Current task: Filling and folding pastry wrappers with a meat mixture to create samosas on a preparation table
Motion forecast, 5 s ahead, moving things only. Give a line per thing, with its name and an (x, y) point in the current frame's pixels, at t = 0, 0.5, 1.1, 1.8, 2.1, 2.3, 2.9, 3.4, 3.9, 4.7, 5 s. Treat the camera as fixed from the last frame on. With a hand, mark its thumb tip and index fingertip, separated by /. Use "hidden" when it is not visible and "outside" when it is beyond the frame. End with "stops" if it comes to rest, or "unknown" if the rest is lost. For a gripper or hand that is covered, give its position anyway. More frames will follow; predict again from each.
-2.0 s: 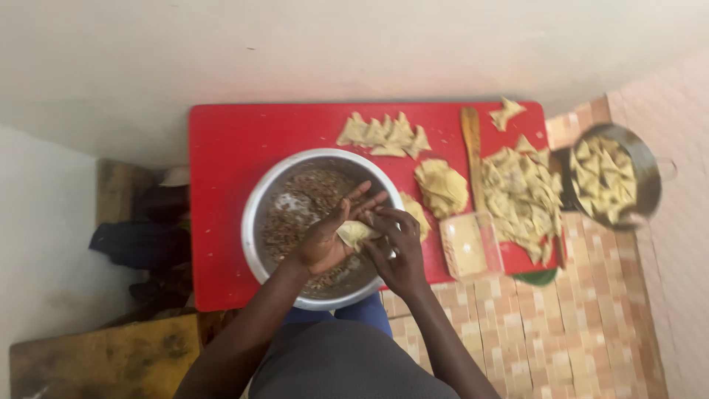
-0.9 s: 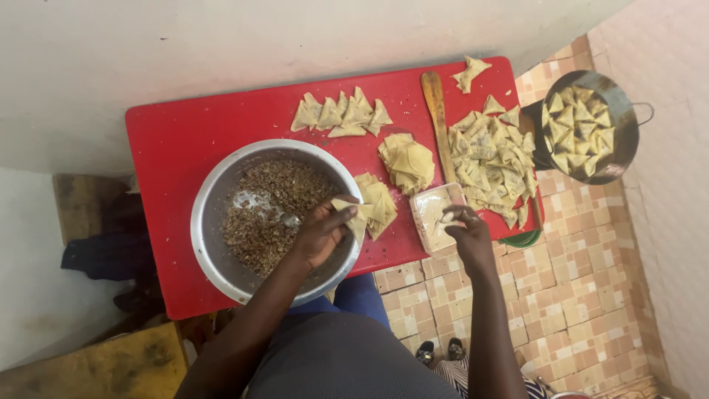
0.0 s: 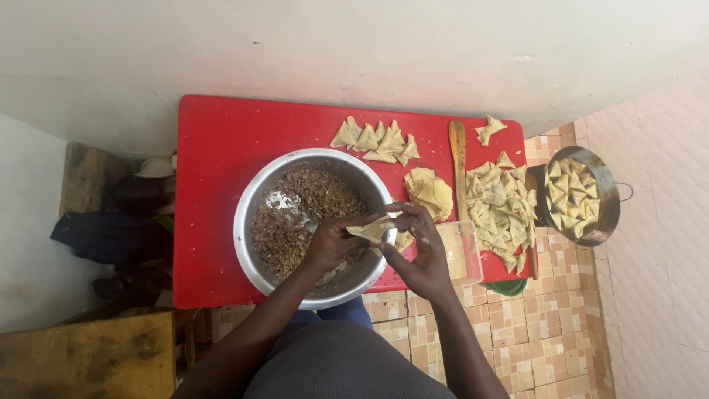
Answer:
samosa pastry: (372, 229) (359, 220) (405, 210) (413, 144) (410, 151) stops
samosa pastry: hidden hidden hidden hidden (406, 214) (411, 188) (360, 226) (341, 207) (325, 223) (261, 212) (259, 212)
left hand: (373, 238)/(373, 213) (354, 209)/(354, 200) (420, 209)/(418, 203) (433, 150)/(434, 137) (390, 184)/(388, 180) (397, 222)/(392, 200) (360, 231)/(361, 197) (329, 214)/(323, 201) (335, 266)/(331, 207) (285, 234)/(270, 201) (283, 233)/(270, 202)
right hand: (380, 243)/(384, 224) (360, 237)/(375, 222) (436, 238)/(448, 225) (398, 241)/(395, 224) (415, 214)/(417, 210) (417, 209)/(420, 201) (365, 227)/(374, 209) (352, 201)/(361, 185) (344, 184)/(343, 175) (333, 233)/(341, 236) (327, 243)/(335, 238)

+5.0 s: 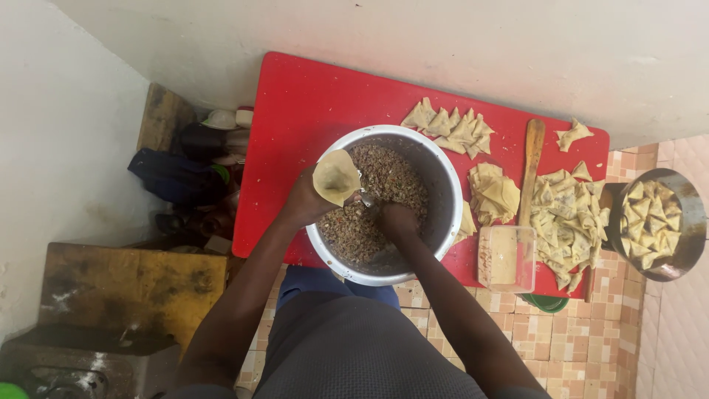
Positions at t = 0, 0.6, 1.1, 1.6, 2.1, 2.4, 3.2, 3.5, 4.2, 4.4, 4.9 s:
metal spoon: (367, 199) (388, 224) (406, 201) (389, 216) (404, 231) stops
samosa pastry: (336, 177) (344, 188) (381, 210) (370, 196) (378, 206) (393, 206) (444, 243) (466, 243) (455, 222) (452, 223) (481, 240)
left hand: (356, 202)/(346, 169) (362, 216)/(354, 178) (387, 239)/(392, 195) (384, 227)/(376, 202) (389, 230)/(391, 220) (409, 228)/(404, 225) (463, 273)/(491, 217) (478, 221)/(485, 203) (464, 226)/(463, 212) (455, 232)/(462, 217) (473, 254)/(480, 235)
right hand: (381, 220)/(389, 217) (403, 229)/(408, 230) (415, 219)/(416, 217) (401, 234)/(399, 211) (396, 240)/(384, 199) (404, 218)/(417, 210) (452, 248)/(457, 231) (468, 245)/(486, 230) (484, 278)/(477, 272) (528, 273)/(528, 264) (488, 261)/(496, 241)

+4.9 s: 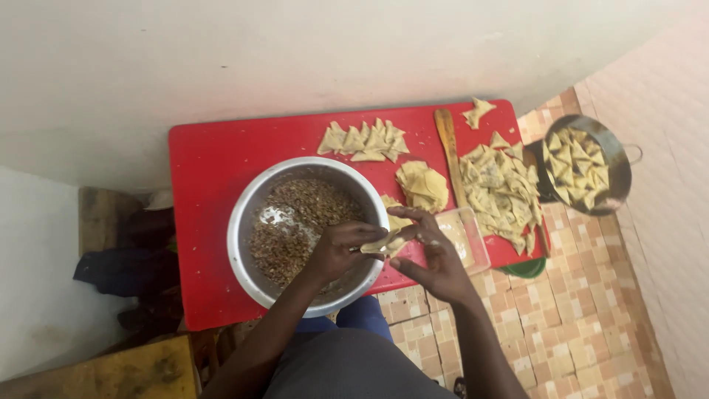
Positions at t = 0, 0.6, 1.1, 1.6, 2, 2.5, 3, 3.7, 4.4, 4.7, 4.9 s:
metal spoon: (343, 253) (343, 253) (343, 253) (343, 253) (343, 253) (343, 253) (343, 253) hidden hidden (314, 266) (309, 222)
samosa pastry: (382, 243) (357, 228) (357, 229) (344, 233) (355, 224) (387, 136) hidden hidden hidden hidden hidden
samosa pastry: hidden hidden hidden hidden hidden hidden (394, 218) (366, 217) (322, 238) (260, 225) (246, 224)
left hand: (384, 258)/(385, 238) (351, 232)/(361, 221) (352, 232)/(360, 216) (349, 238)/(349, 221) (351, 220)/(347, 203) (392, 143)/(388, 140) (389, 164)/(384, 148) (352, 233)/(355, 212) (314, 294)/(307, 213) (278, 251)/(251, 203) (263, 249)/(234, 203)
right hand: (389, 262)/(390, 241) (360, 252)/(366, 235) (358, 254)/(362, 233) (336, 257)/(336, 235) (355, 245)/(379, 212) (431, 237)/(439, 224) (407, 222)/(402, 208) (378, 211)/(384, 191) (321, 195)/(320, 190) (328, 259)/(330, 257) (326, 223)/(328, 225)

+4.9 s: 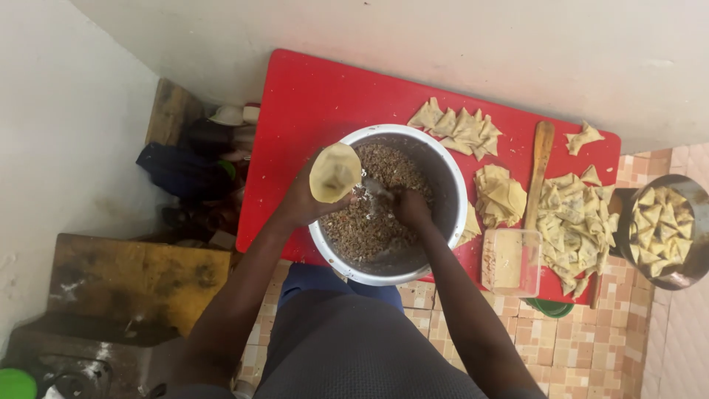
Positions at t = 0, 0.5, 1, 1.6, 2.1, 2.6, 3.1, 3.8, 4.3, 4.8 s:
metal spoon: (377, 190) (401, 203) (395, 199) (401, 203) (391, 232) stops
samosa pastry: (335, 173) (359, 186) (386, 196) (359, 189) (390, 192) (390, 191) (409, 214) (437, 221) (450, 208) (464, 239)
left hand: (350, 204)/(338, 149) (364, 212)/(360, 162) (382, 219)/(385, 177) (361, 215)/(358, 173) (400, 226)/(393, 198) (405, 214)/(407, 199) (442, 241)/(456, 220) (450, 221)/(450, 211) (471, 218)/(474, 203) (466, 249)/(479, 219)
right hand: (392, 196)/(391, 198) (423, 218)/(422, 218) (421, 220)/(420, 215) (419, 211)/(412, 218) (413, 182)/(417, 179) (410, 212)/(406, 174) (431, 221)/(426, 215) (498, 280)/(498, 263) (518, 279)/(516, 268) (496, 263)/(511, 235)

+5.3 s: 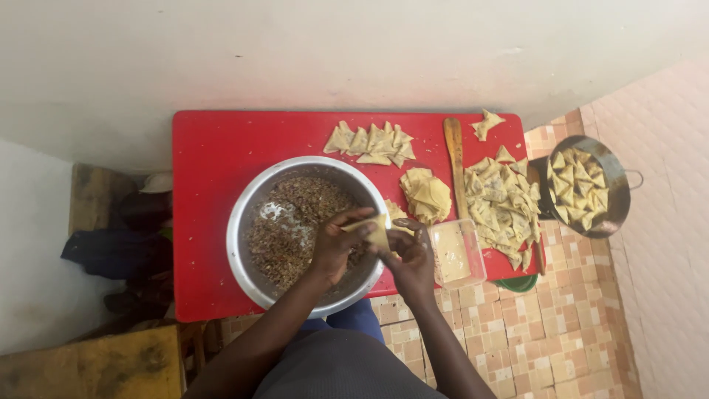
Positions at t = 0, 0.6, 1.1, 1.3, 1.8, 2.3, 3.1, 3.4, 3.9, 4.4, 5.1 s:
metal spoon: (338, 260) (338, 260) (338, 260) (338, 260) (338, 260) (338, 260) (338, 260) (324, 263) (320, 247) (326, 226) (319, 242)
samosa pastry: (373, 232) (386, 138) hidden hidden hidden hidden hidden hidden hidden hidden hidden
samosa pastry: hidden hidden (396, 217) (394, 227) (383, 232) (356, 232) (298, 252) (258, 248) (250, 235) (303, 231) (304, 228)
left hand: (373, 226)/(369, 210) (398, 157)/(391, 147) (393, 195)/(389, 182) (396, 246)/(400, 233) (383, 239)/(389, 220) (346, 243)/(337, 218) (323, 306)/(323, 227) (271, 314)/(285, 248) (266, 268)/(250, 206) (306, 268)/(303, 211) (324, 264)/(320, 235)
right hand: (371, 251)/(398, 222) (422, 246)/(421, 242) (407, 224)/(408, 211) (404, 227)/(398, 221) (424, 215)/(425, 203) (368, 226)/(374, 209) (319, 224)/(320, 223) (330, 257)/(336, 263) (331, 250)/(327, 232) (337, 246)/(340, 242) (338, 239)/(338, 241)

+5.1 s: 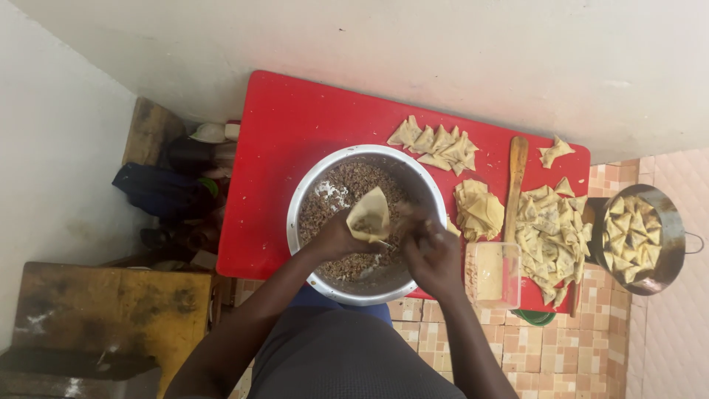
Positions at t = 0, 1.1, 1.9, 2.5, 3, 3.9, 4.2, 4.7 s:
samosa pastry: (369, 216) (387, 232) (438, 232) (446, 256) (409, 222) (428, 127) hidden hidden
left hand: (382, 256)/(382, 226) (415, 244)/(428, 231) (440, 234)/(437, 219) (442, 259)/(451, 238) (400, 215)/(403, 201) (440, 136)/(427, 123) (459, 156)/(450, 137) (450, 236)/(455, 208)
right hand: (408, 237)/(407, 239) (396, 248)/(401, 229) (488, 289)/(484, 263) (520, 286)/(527, 276) (409, 248)/(426, 250) (473, 258)/(473, 253) (449, 247)/(449, 231) (497, 215)/(501, 206)

